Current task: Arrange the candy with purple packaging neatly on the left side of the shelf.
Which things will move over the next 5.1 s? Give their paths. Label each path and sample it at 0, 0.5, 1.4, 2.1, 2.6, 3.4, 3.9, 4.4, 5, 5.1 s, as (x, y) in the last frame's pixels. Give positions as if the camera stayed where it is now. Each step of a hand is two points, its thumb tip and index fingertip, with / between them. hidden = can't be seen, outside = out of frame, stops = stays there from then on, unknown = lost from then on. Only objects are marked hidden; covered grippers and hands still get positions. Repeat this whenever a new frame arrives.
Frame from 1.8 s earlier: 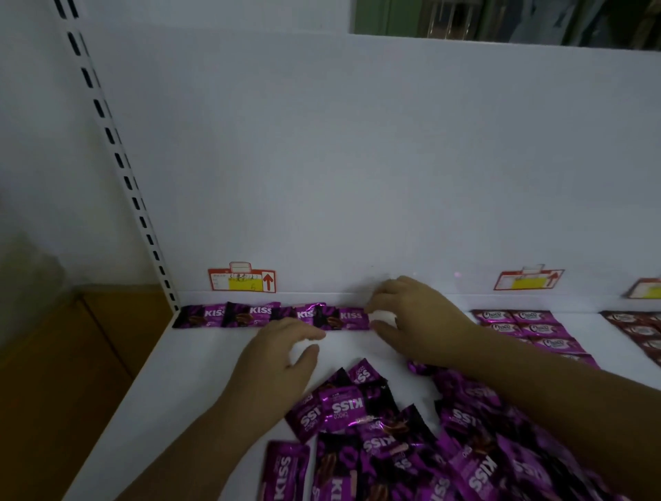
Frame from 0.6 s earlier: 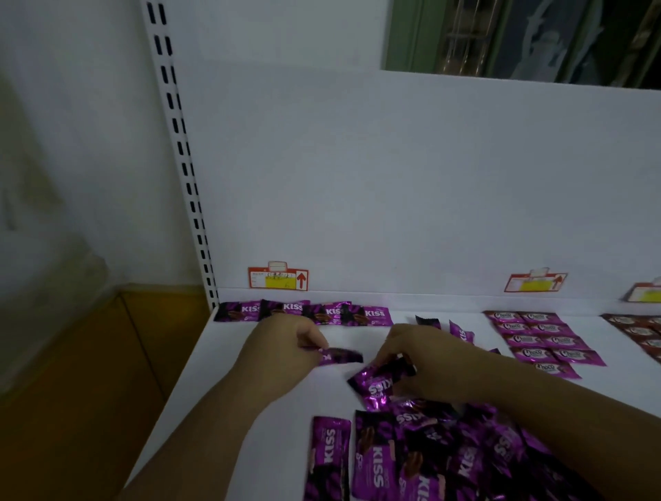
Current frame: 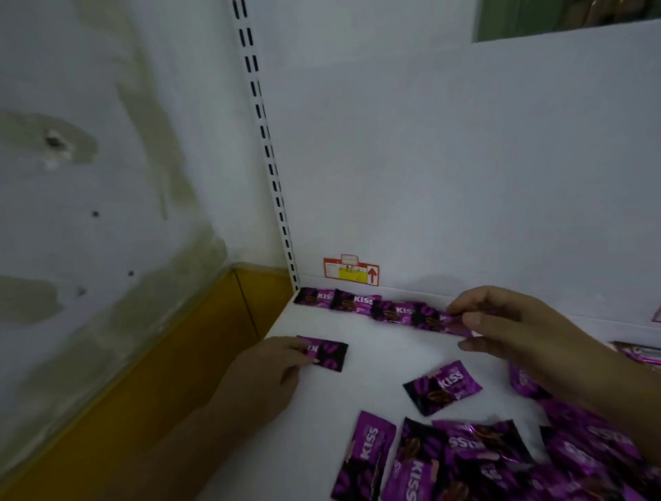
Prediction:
purple KISS candy packet: (322, 352) (324, 352) (317, 360) (297, 332) (300, 342) (299, 314) stops
purple KISS candy packet: (454, 324) (432, 337) (378, 352) (379, 350) (378, 346) (336, 320) stops
left hand: (303, 357)/(319, 346) (319, 342)/(333, 322) (331, 364)/(336, 341) (302, 326)/(301, 305) (298, 345)/(317, 335) (311, 338)/(314, 304) (310, 338)/(311, 299) (305, 341)/(318, 332) (393, 377)/(392, 363) (377, 362)/(376, 370)
right hand: (471, 331)/(447, 317) (421, 357)/(419, 316) (376, 356)/(369, 338) (370, 352)/(374, 333) (372, 365)/(367, 336) (332, 331)/(334, 324) (335, 324)/(331, 315) (405, 313)/(401, 313) (439, 389)/(440, 376) (434, 381)/(438, 381)

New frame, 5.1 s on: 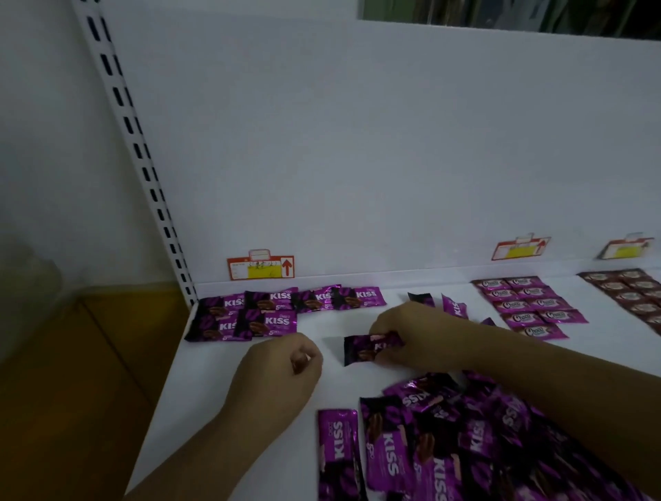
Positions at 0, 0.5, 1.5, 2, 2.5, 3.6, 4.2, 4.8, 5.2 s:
purple KISS candy packet: (372, 347) (340, 338) (316, 321) stops
purple KISS candy packet: (340, 454) (340, 454) (338, 454) (325, 394) (337, 357) (363, 315) stops
purple KISS candy packet: (387, 443) (387, 443) (387, 443) (387, 443) (387, 443) (387, 443) (385, 438) (287, 370) (225, 393)
purple KISS candy packet: (421, 391) (421, 391) (421, 391) (421, 391) (421, 391) (421, 391) (412, 376) (368, 336) (316, 376)
left hand: (318, 354)/(323, 362) (290, 343)/(293, 312) (361, 463)/(352, 405) (331, 380)/(326, 331) (324, 377)/(324, 353) (331, 354)/(332, 303) (408, 459)/(415, 390) (281, 368)/(272, 348) (222, 378)/(222, 349)
right hand: (373, 353)/(374, 352) (340, 347)/(342, 334) (358, 344)/(350, 334) (328, 361)/(319, 329) (350, 341)/(356, 337) (365, 323)/(358, 311) (420, 394)/(391, 358) (357, 335)/(355, 305) (309, 379)/(313, 358)

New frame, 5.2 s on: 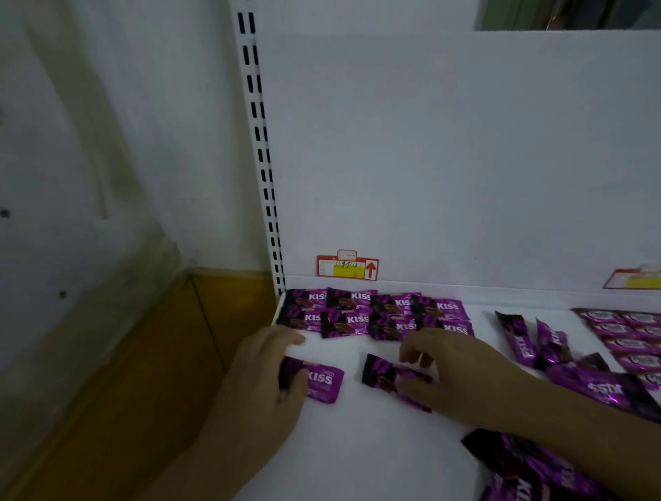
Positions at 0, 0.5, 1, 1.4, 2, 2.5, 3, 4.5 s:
purple KISS candy packet: (312, 379) (299, 346) (296, 342) (292, 341) stops
purple KISS candy packet: (397, 380) (382, 363) (347, 348) (348, 347) (341, 347) (348, 346) stops
purple KISS candy packet: (517, 338) (517, 338) (517, 338) (517, 338) (517, 338) (517, 338) (517, 338) (531, 332)
left hand: (312, 364)/(313, 338) (318, 370)/(314, 322) (320, 371)/(315, 318) (346, 386)/(341, 329) (348, 392)/(343, 330) (346, 401)/(344, 339) (345, 390)/(346, 329) (550, 331)/(513, 315)
right hand: (392, 382)/(395, 362) (387, 380)/(380, 363) (351, 362)/(344, 344) (366, 370)/(356, 354) (350, 379)/(338, 341) (341, 349)/(336, 323) (363, 332)/(356, 313) (558, 341)/(555, 312)

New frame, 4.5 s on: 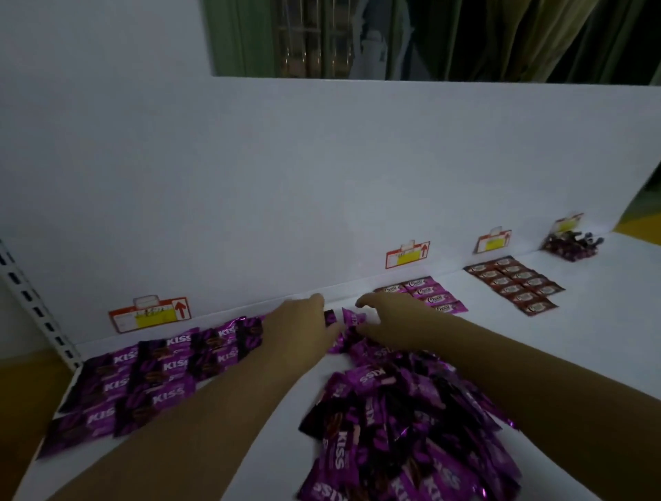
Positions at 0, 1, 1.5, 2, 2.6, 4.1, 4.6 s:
purple KISS candy packet: (332, 323) (304, 337) (203, 343) (237, 387) (230, 382) (217, 384) (217, 384)
purple KISS candy packet: (353, 321) (358, 316) (336, 319) (298, 366) (295, 360) (276, 361) (276, 361)
purple KISS candy packet: (340, 452) (340, 452) (340, 452) (340, 452) (340, 452) (338, 434) (320, 405)
left hand: (344, 318)/(320, 312) (305, 337)/(309, 323) (205, 356)/(196, 332) (237, 380)/(228, 353) (269, 409)/(246, 357) (377, 452)/(352, 386) (334, 433)/(328, 372)
right hand: (353, 323)/(353, 299) (335, 297)/(341, 307) (330, 327)/(338, 315) (296, 373)/(305, 352) (288, 377)/(284, 359) (414, 376)/(404, 355) (413, 401)/(404, 364)

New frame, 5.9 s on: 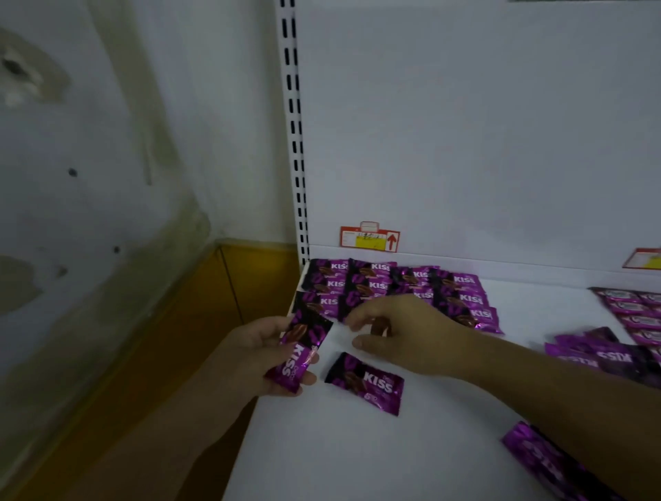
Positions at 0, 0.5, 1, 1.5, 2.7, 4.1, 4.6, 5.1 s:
purple KISS candy packet: (365, 383) (361, 383) (327, 331) (315, 326) stops
purple KISS candy packet: (299, 349) (376, 292) (409, 359) (365, 328) (375, 332) stops
purple KISS candy packet: (563, 481) (563, 481) (563, 481) (563, 481) (563, 481) (456, 375) (407, 342) (457, 352)
purple KISS candy packet: outside outside outside outside outside hidden (482, 395) (549, 400)
left hand: (296, 349)/(308, 329) (344, 343)/(349, 316) (352, 361)/(346, 313) (349, 360)/(343, 310) (537, 498)/(568, 452) (452, 377)/(478, 359) (397, 331)/(421, 321) (459, 336)/(466, 306)
right hand: (351, 338)/(337, 320) (379, 289)/(387, 298) (396, 374)/(404, 353) (370, 348)/(362, 332) outside/(645, 417) unknown

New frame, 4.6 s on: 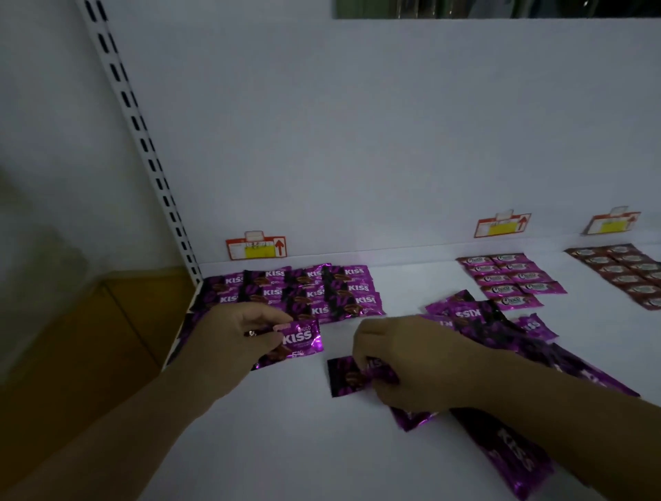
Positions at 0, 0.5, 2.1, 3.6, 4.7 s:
purple KISS candy packet: (287, 342) (337, 341) (311, 334) stops
purple KISS candy packet: (362, 374) (417, 364) (369, 325) stops
purple KISS candy packet: hidden hidden (444, 391) (321, 418) (220, 380)
purple KISS candy packet: hidden hidden (435, 316) (413, 366) (305, 388)
left hand: (280, 333)/(295, 319) (337, 325)/(342, 295) (374, 389)/(369, 359) (280, 418)/(303, 416) (186, 453)/(213, 409)
right hand: (377, 400)/(365, 385) (417, 371)/(407, 361) (418, 314)/(412, 304) (414, 373)/(403, 365) (298, 412)/(301, 393)

